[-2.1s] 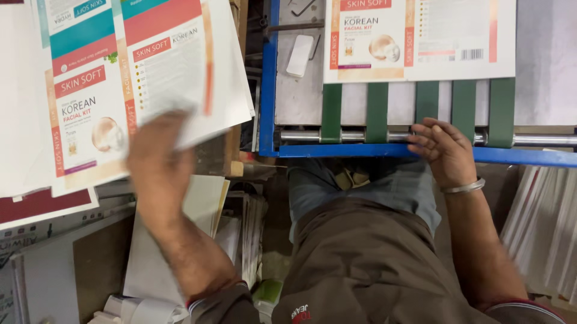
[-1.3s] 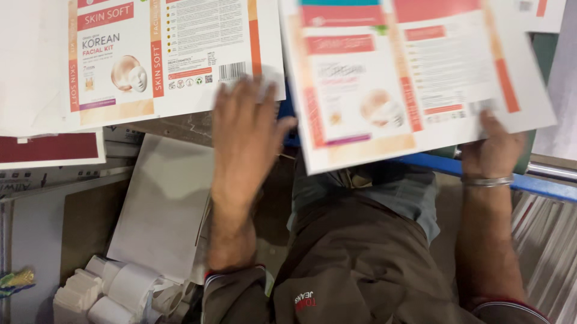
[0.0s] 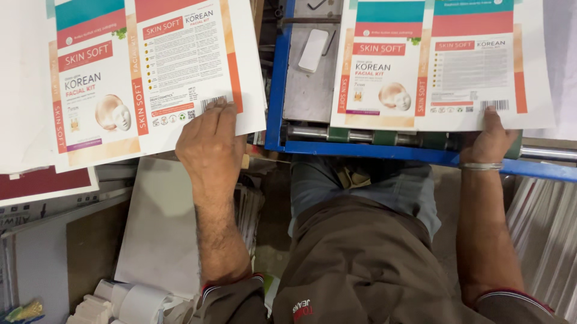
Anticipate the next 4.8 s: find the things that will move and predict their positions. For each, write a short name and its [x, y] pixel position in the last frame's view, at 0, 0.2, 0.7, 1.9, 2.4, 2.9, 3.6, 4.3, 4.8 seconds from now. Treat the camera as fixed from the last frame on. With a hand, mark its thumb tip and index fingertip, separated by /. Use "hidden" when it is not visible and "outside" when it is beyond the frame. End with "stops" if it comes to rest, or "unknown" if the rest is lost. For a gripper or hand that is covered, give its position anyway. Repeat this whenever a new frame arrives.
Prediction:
printed facial kit carton sheet: [437, 45] [436, 38] [442, 29] hidden hidden hidden hidden hidden hidden
printed facial kit carton sheet: [149, 67] [149, 67] [135, 61] [457, 63] [451, 70] [452, 40] [457, 19] hidden hidden
printed facial kit carton sheet: hidden hidden [156, 63] [156, 63] [156, 63] [156, 63] [197, 69] [437, 52] [450, 91]
left hand: [236, 120]/[231, 105] [236, 124]/[233, 103] [178, 94]/[178, 86] [241, 120]/[243, 97] [235, 124]/[236, 103] [236, 127]/[239, 102] [291, 141]/[293, 105] [259, 117]/[244, 83] [250, 129]/[248, 113]
right hand: [489, 104]/[498, 90] [474, 107]/[466, 98] [433, 126]/[421, 119] [537, 147]/[556, 130] [528, 149]/[530, 143] [501, 107]/[486, 102] [413, 143]/[395, 125] [533, 116]/[553, 94] [528, 184]/[541, 162]

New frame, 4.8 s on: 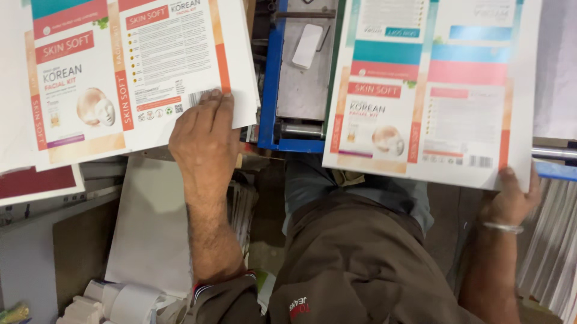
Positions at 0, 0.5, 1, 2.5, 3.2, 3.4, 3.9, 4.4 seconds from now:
printed facial kit carton sheet: [431, 76] [445, 51] [434, 36] hidden hidden hidden hidden hidden
printed facial kit carton sheet: [137, 63] [137, 63] [137, 63] [466, 63] [468, 53] [465, 42] [507, 26] [507, 26]
printed facial kit carton sheet: hidden hidden hidden [136, 56] [136, 56] [136, 56] [114, 62] [296, 71]
left hand: [230, 114]/[227, 97] [230, 111]/[226, 96] [232, 127]/[228, 98] [231, 120]/[231, 92] [229, 118]/[233, 99] [232, 124]/[234, 100] [180, 107]/[175, 76] [364, 178]/[346, 133]
right hand: [507, 166]/[518, 144] [527, 120]/[548, 103] [471, 114]/[459, 109] [516, 152]/[537, 131] [512, 126]/[536, 114] [497, 113]/[495, 101] [456, 133]/[443, 124] [420, 117]/[417, 95]

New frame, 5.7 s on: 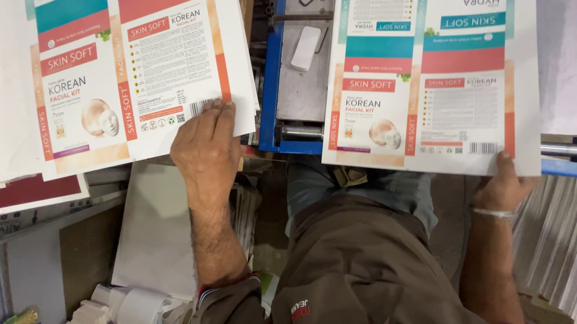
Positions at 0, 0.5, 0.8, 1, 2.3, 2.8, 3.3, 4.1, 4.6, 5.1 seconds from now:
printed facial kit carton sheet: [431, 67] [432, 34] [433, 22] [433, 22] hidden hidden hidden hidden hidden hidden
printed facial kit carton sheet: [140, 67] [140, 67] [125, 58] [107, 64] [441, 74] [452, 43] outside outside hidden hidden
printed facial kit carton sheet: hidden hidden hidden [134, 59] [134, 59] [134, 59] [134, 59] [303, 56] [466, 32] [448, 79]
left hand: [228, 118]/[228, 106] [226, 120]/[226, 99] [203, 126]/[202, 94] [171, 104]/[164, 77] [221, 111]/[223, 96] [228, 121]/[224, 99] [228, 128]/[223, 98] [359, 162]/[337, 113] [228, 105]/[225, 75] [224, 110]/[220, 85]
right hand: [503, 150]/[515, 136] [479, 110]/[472, 100] [453, 128]/[441, 121] [436, 124]/[423, 115] [510, 165]/[526, 145] [511, 134]/[523, 120] [469, 117]/[457, 111] [415, 108]/[413, 85] [538, 115]/[554, 92] [499, 179]/[521, 159]

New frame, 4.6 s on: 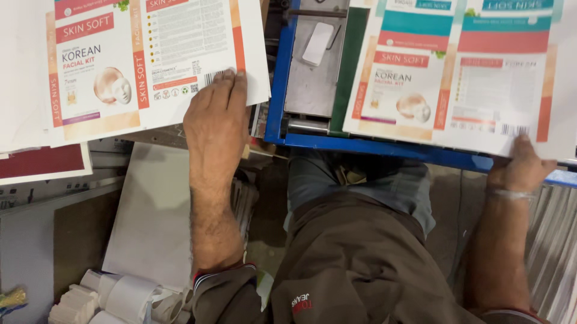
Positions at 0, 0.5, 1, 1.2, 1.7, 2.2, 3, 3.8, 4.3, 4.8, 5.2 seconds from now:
printed facial kit carton sheet: [455, 54] [437, 94] [462, 52] [482, 25] [482, 25] [482, 25] hidden hidden hidden hidden hidden
printed facial kit carton sheet: [153, 50] [153, 50] [153, 50] [153, 50] [153, 50] [169, 47] [305, 112] [449, 72] [446, 29] stops
printed facial kit carton sheet: hidden hidden hidden hidden hidden hidden [174, 48] [174, 48] [174, 48] [174, 48] [143, 76]
left hand: [239, 104]/[239, 76] [235, 108]/[234, 85] [241, 97]/[242, 75] [245, 98]/[248, 75] [258, 99]/[257, 77] [242, 108]/[233, 83] [360, 182]/[347, 138] [246, 119]/[245, 100] [237, 115]/[241, 99] [235, 119]/[236, 101] [194, 97]/[189, 79]
right hand: [521, 133]/[536, 112] [483, 189]/[504, 172] [501, 120]/[517, 107] [477, 132]/[469, 126] [413, 194]/[418, 195] [413, 218]/[413, 227] [422, 131]/[433, 113] [507, 134]/[528, 130] [481, 108]/[474, 105] [450, 147]/[438, 141] [418, 129]/[406, 121]

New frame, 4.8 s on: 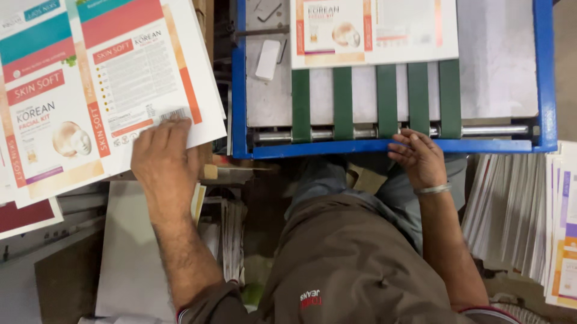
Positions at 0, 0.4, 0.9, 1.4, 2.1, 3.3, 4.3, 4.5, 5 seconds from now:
printed facial kit carton sheet: [104, 76] [70, 107] [277, 76] [402, 50] [385, 31] outside hidden hidden hidden
printed facial kit carton sheet: hidden [115, 71] [115, 71] [115, 71] [115, 71] [207, 70] [371, 57] [373, 37] [363, 14]
left hand: [190, 138]/[187, 118] [138, 121]/[128, 103] [303, 154]/[286, 126] [208, 130]/[203, 108] [197, 140]/[197, 126] [314, 152]/[302, 120] [197, 145]/[199, 123] [195, 141]/[197, 125] [199, 145]/[198, 121]
right hand: [414, 130]/[402, 126] [379, 117]/[367, 112] [376, 98]/[370, 80] [470, 115]/[485, 93] [448, 70]/[466, 68] [317, 125]/[307, 117] [450, 132]/[465, 113] [449, 104]/[463, 91] [416, 92]/[409, 89]

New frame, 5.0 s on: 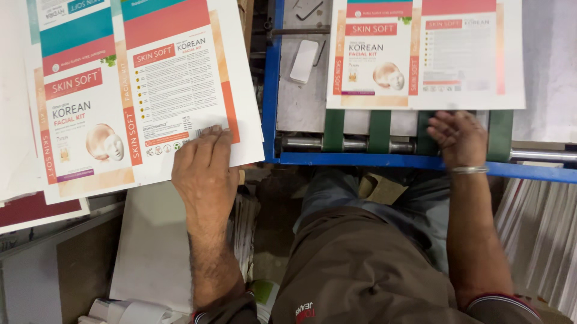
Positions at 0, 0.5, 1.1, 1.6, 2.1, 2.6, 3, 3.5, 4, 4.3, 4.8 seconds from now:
printed facial kit carton sheet: [144, 76] [170, 88] [386, 46] [438, 64] [439, 58] [436, 40] [449, 25] [449, 25] hidden hidden hidden
printed facial kit carton sheet: hidden [147, 76] [147, 76] [147, 76] [147, 76] [147, 76] [122, 73] [258, 83] [444, 48] [442, 80] [438, 69]
left hand: [226, 155]/[228, 132] [249, 140]/[244, 109] [288, 145]/[266, 115] [246, 131]/[247, 112] [228, 143]/[232, 120] [232, 146]/[230, 128] [180, 158]/[180, 121] [352, 184]/[333, 140] [234, 142]/[228, 110] [228, 150]/[226, 129] [218, 148]/[219, 131]
right hand: [459, 110]/[450, 105] [403, 126]/[387, 113] [475, 100]/[487, 76] [512, 146]/[530, 124] [505, 140]/[528, 129] [477, 110]/[468, 103] [430, 133]/[418, 125] [392, 129]/[379, 121] [534, 120]/[557, 99] [526, 169]/[526, 147] [521, 148]/[536, 124]

